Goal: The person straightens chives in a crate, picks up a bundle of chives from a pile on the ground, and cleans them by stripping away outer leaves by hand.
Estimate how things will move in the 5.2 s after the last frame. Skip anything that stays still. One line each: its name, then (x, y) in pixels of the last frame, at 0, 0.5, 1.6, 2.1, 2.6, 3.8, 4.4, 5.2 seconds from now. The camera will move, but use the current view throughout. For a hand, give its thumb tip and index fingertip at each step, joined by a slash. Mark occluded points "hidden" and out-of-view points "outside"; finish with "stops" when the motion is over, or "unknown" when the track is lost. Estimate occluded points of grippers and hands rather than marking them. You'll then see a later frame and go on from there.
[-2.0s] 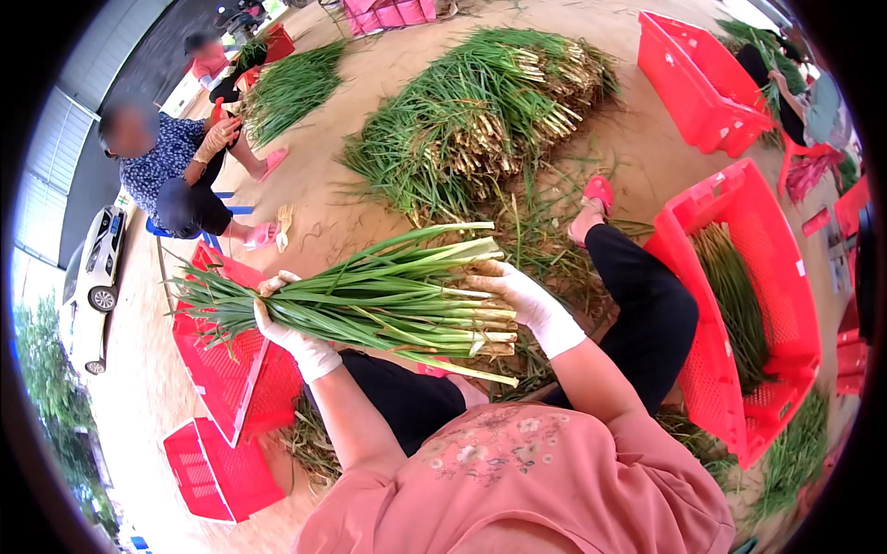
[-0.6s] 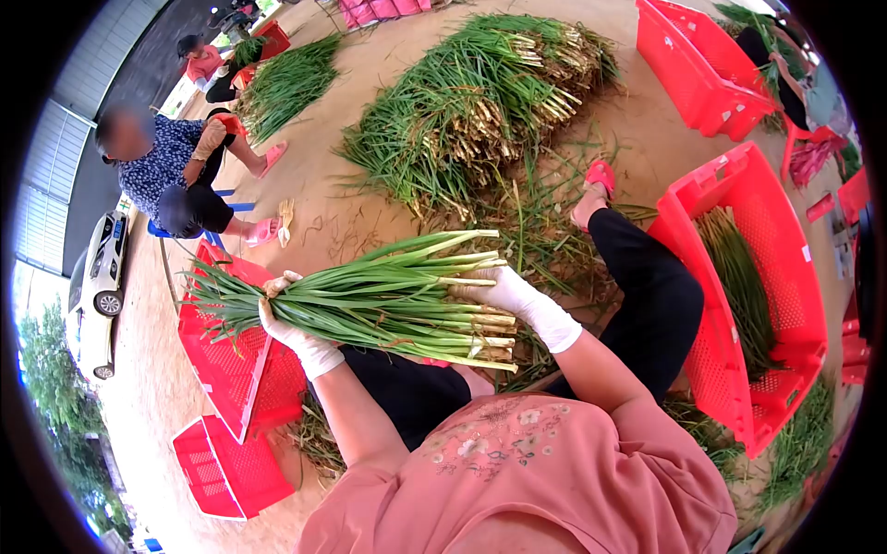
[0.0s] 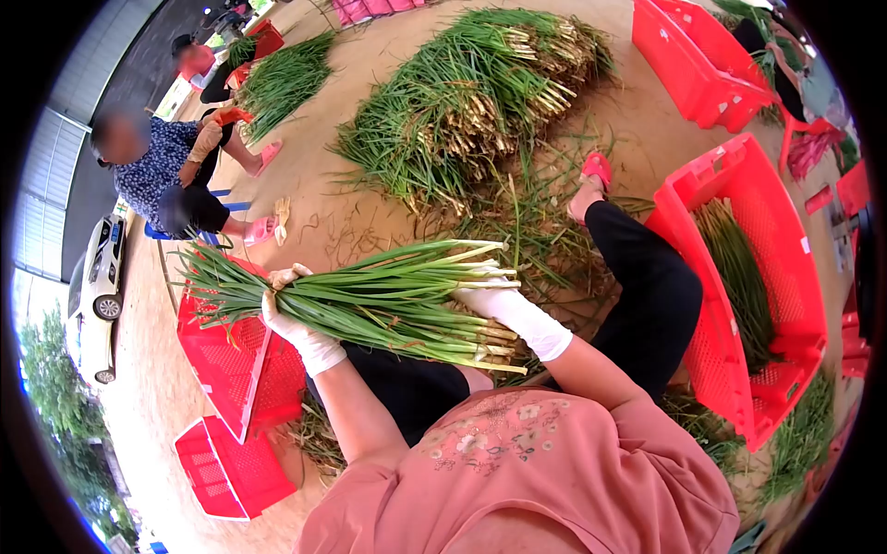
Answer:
bundle of green chives: (377, 301) (384, 296) (392, 290) (370, 290) (369, 293) (371, 291) (379, 293) (380, 296)
left hand: (267, 290)/(278, 285) (274, 282)/(282, 279) (288, 275)/(296, 273) (269, 287)/(275, 282) (281, 281)/(283, 276) (275, 285)/(282, 283) (274, 290)/(283, 287) (284, 273)/(291, 271)
right hand: (449, 285)/(447, 276) (528, 278)/(534, 278) (478, 281)/(468, 281) (511, 264)/(508, 251) (490, 275)/(496, 268) (522, 251)/(529, 251) (492, 255)/(490, 247) (477, 275)/(472, 262)

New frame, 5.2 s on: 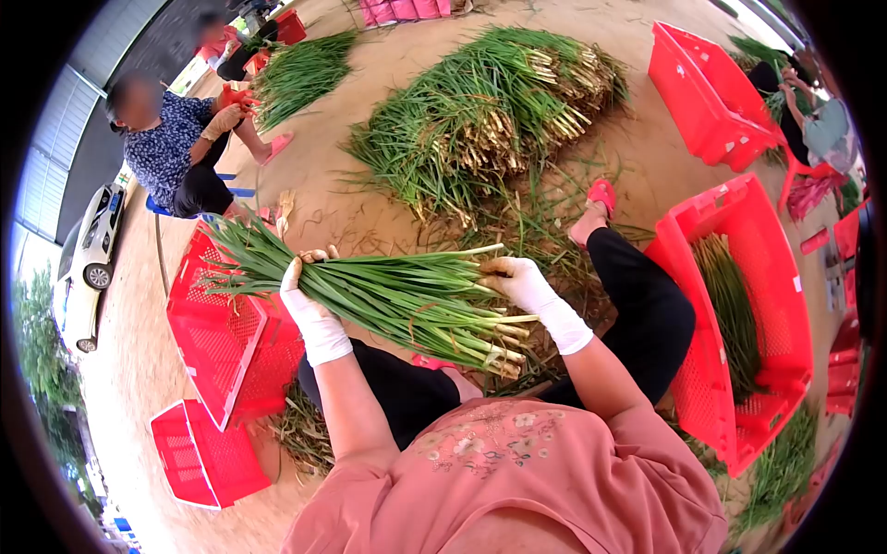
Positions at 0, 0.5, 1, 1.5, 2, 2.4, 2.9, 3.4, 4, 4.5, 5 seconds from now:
bundle of green chives: (388, 295) (380, 293) (366, 278) (377, 285) (362, 284) (368, 290) (337, 285) (331, 287) (339, 274) (354, 267) (355, 263)
right hand: (484, 284)/(480, 272) (492, 276)/(484, 279) (506, 284)/(501, 278) (499, 275)/(492, 275) (496, 282)/(489, 277) (483, 290)/(477, 282) (527, 280)/(529, 283) (535, 272)/(540, 276) (432, 293)/(438, 268) (525, 246)/(521, 244) (550, 256)/(557, 255)

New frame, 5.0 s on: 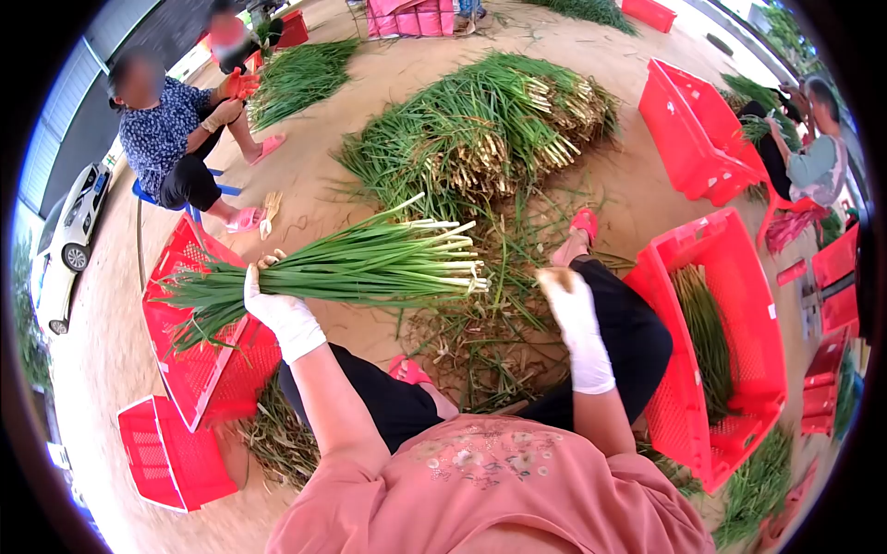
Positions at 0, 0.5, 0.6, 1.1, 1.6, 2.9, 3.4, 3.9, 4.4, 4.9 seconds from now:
bundle of green chives: (346, 270) (339, 261) (342, 257) (370, 247) (375, 251) (380, 251) (380, 261) (365, 255) (372, 260) (372, 257)
left hand: (251, 266)/(258, 269) (241, 271)/(246, 274) (245, 278)/(249, 279) (285, 274)/(290, 271) (289, 278)/(295, 276) (296, 268)/(303, 262) (299, 255)/(303, 250) (282, 262)/(286, 261) (294, 261)/(299, 259) (292, 265)/(295, 265)
right hand: (538, 277)/(543, 277) (565, 298)/(570, 300) (579, 298)/(589, 297) (443, 245)/(442, 254) (511, 246)/(506, 238) (469, 240)/(478, 232) (488, 256)/(488, 254) (559, 255)/(569, 242) (473, 252)/(471, 242) (546, 239)/(558, 236)

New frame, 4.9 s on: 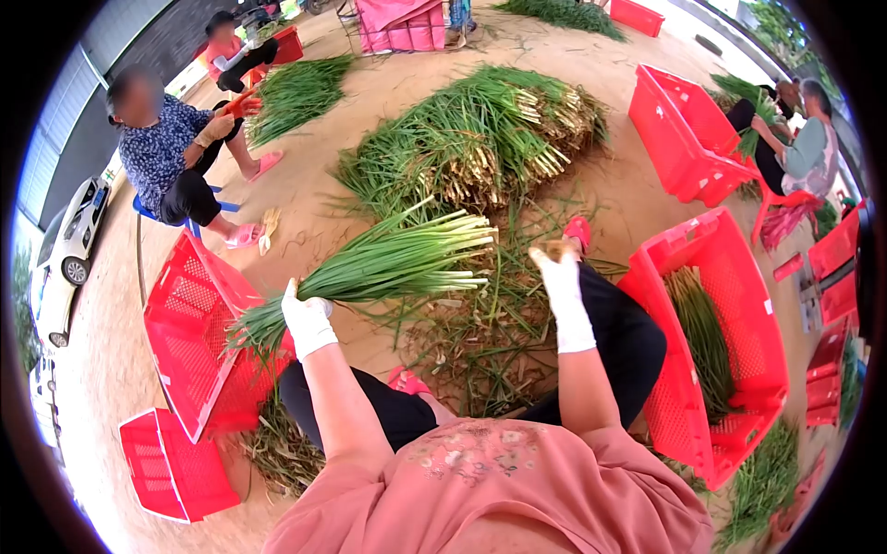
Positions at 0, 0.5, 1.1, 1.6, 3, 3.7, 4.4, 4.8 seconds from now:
bundle of green chives: (369, 270) (385, 269) (399, 268) (398, 272) (384, 281) (379, 281) (388, 289) (381, 290)
left hand: (291, 279)/(294, 279) (306, 277)/(309, 277) (312, 283)/(325, 280) (318, 290)/(326, 290) (300, 289)/(305, 291) (294, 283)/(298, 285) (296, 275)/(302, 279) (294, 273)/(299, 275)
right hand: (535, 247)/(547, 244) (493, 253)/(488, 252) (500, 244)/(490, 233) (504, 239)/(502, 237) (535, 263)/(528, 258) (519, 298)/(516, 297) (486, 266)/(479, 261) (518, 279)/(514, 278)

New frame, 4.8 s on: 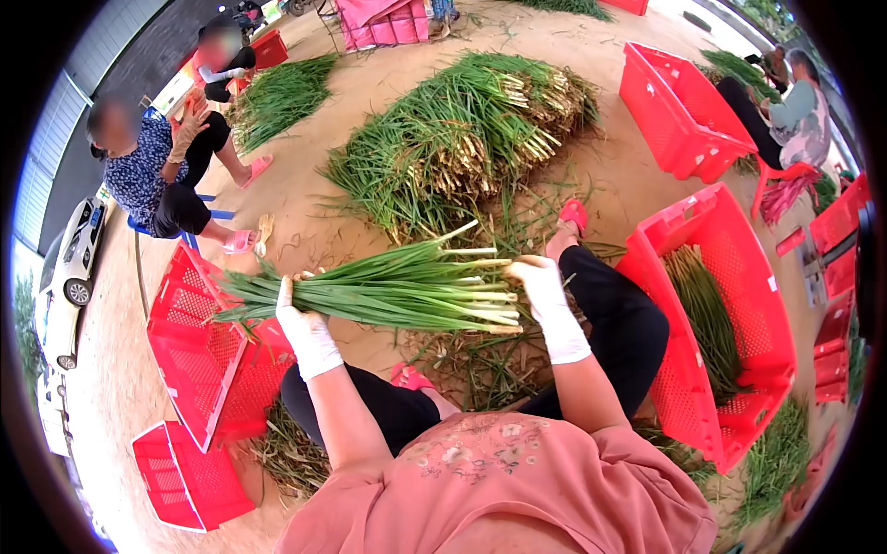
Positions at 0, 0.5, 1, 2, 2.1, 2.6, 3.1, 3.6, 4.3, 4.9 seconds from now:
bundle of green chives: (371, 289) (356, 290) (359, 298) (339, 278) (337, 277) (337, 273) (337, 265) (490, 229) (526, 277) (539, 290)
left hand: (284, 278)/(289, 280) (270, 275)/(273, 278) (273, 277)/(278, 281) (250, 274)/(255, 275) (254, 271)/(258, 271) (258, 258)/(263, 256) (271, 240)/(274, 231) (521, 172)/(514, 173) (458, 349)/(461, 318) (493, 348)/(495, 338)
right hand: (510, 269)/(506, 268) (479, 284)/(480, 256) (477, 293)/(475, 291) (482, 306)/(485, 294) (480, 302)/(482, 297) (506, 301)/(515, 287) (534, 283)/(548, 251) (482, 268)/(475, 255) (555, 262)/(531, 250) (573, 269)/(524, 253)

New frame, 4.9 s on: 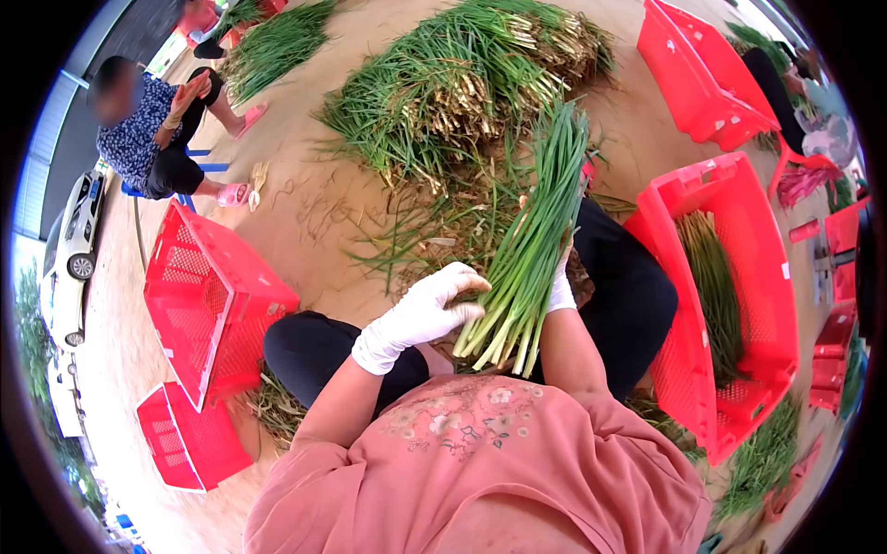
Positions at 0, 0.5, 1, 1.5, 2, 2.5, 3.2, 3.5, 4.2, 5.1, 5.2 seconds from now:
bundle of green chives: (535, 242) (539, 248) (512, 239) (484, 238) (479, 245) (473, 241) (471, 243) (470, 242) (471, 234) (484, 243) (482, 244)
left hand: (478, 306)/(480, 295) (486, 244)/(486, 248) (504, 333)/(513, 309) (473, 314)/(490, 309) (472, 315)/(482, 313) (475, 315)/(484, 307) (469, 301)/(485, 304) (467, 299)/(485, 304) (479, 322)/(472, 301) (451, 305)/(466, 308) (459, 309)/(472, 312)
right hand: (575, 221)/(522, 200) (575, 228)/(527, 201) (540, 218)/(521, 211) (503, 278)/(488, 280) (483, 322)/(481, 324) (514, 300)/(514, 302) (511, 283)/(516, 285) (470, 321)/(474, 330) (460, 286)/(467, 279) (488, 289)/(471, 291) (489, 282)/(472, 286)

